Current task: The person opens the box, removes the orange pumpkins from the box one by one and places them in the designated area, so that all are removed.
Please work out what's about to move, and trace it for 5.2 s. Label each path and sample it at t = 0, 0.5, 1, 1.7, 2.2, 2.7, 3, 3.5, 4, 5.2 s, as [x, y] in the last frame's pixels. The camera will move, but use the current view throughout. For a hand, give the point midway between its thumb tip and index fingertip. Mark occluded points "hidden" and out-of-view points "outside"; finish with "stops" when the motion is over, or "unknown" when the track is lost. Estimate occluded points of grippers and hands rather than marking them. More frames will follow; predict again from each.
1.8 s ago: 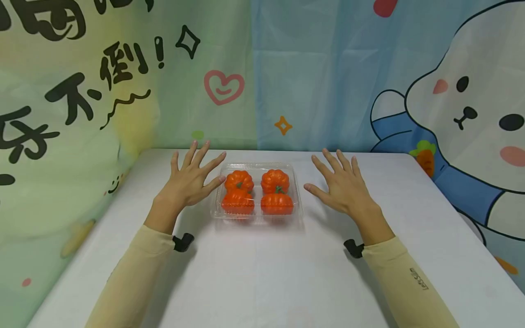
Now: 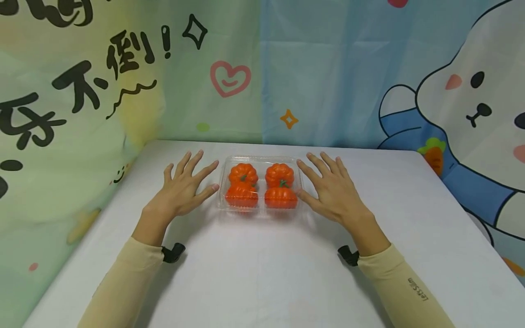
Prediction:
right hand: [303, 176] [296, 179] [288, 182] [272, 189] [263, 195] [254, 202] [254, 206] [253, 208] [252, 209] [243, 204]

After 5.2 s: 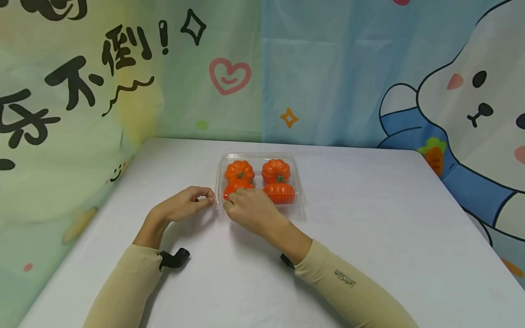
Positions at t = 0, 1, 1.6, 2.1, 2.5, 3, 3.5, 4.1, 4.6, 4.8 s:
right hand: [242, 204] [237, 198] [238, 182] [251, 191] [269, 186] [288, 188] [286, 189] [288, 190] [299, 164] [299, 150]

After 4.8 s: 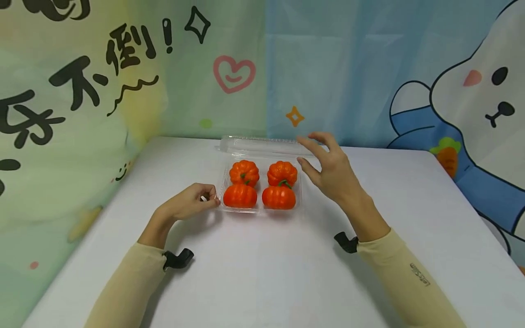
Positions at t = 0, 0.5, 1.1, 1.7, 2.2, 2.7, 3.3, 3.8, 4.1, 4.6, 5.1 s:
small orange pumpkin: [282, 174] [282, 174] [282, 174] [282, 174] [282, 174] [282, 174] [280, 183] [284, 169] [299, 161] [327, 159] [357, 161]
right hand: [304, 151] [314, 142] [308, 155] [303, 162] [303, 161] [293, 174] [289, 183] [296, 171] [309, 164] [336, 162] [366, 161]

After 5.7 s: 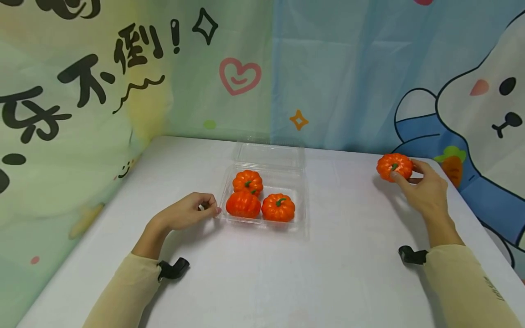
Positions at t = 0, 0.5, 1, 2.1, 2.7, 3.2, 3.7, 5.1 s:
small orange pumpkin: [395, 168] [404, 179] stops
small orange pumpkin: [278, 208] [278, 208] [278, 208] [278, 208] [278, 208] [278, 208] [278, 208] [285, 198]
right hand: [405, 165] [418, 177] [417, 178] [349, 169] [318, 183] [303, 194] [295, 199] [288, 200]

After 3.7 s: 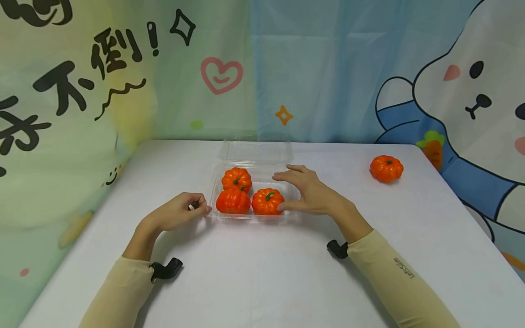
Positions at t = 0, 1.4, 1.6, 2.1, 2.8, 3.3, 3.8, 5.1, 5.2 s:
small orange pumpkin: [268, 201] [272, 192] [276, 187] [293, 176] [335, 176] [363, 183] [385, 185] [400, 196] [399, 195]
right hand: [283, 193] [276, 194] [281, 191] [298, 179] [339, 178] [367, 183] [392, 185] [408, 187] [408, 186]

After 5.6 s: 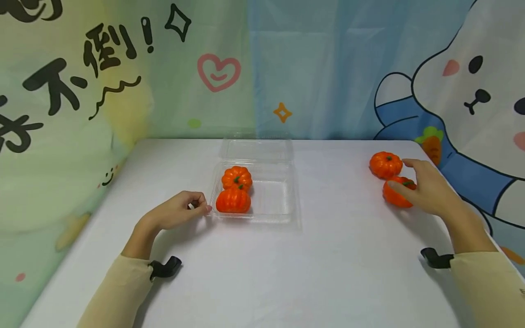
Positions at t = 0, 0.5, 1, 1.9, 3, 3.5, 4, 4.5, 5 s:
small orange pumpkin: [237, 179] [237, 179] [237, 179] [237, 179] [237, 179] [235, 186] [238, 186] [242, 184] [248, 177]
right hand: [398, 173] [369, 168] [339, 163] [292, 168] [253, 182] [247, 187] [247, 188] [251, 185] [258, 179]

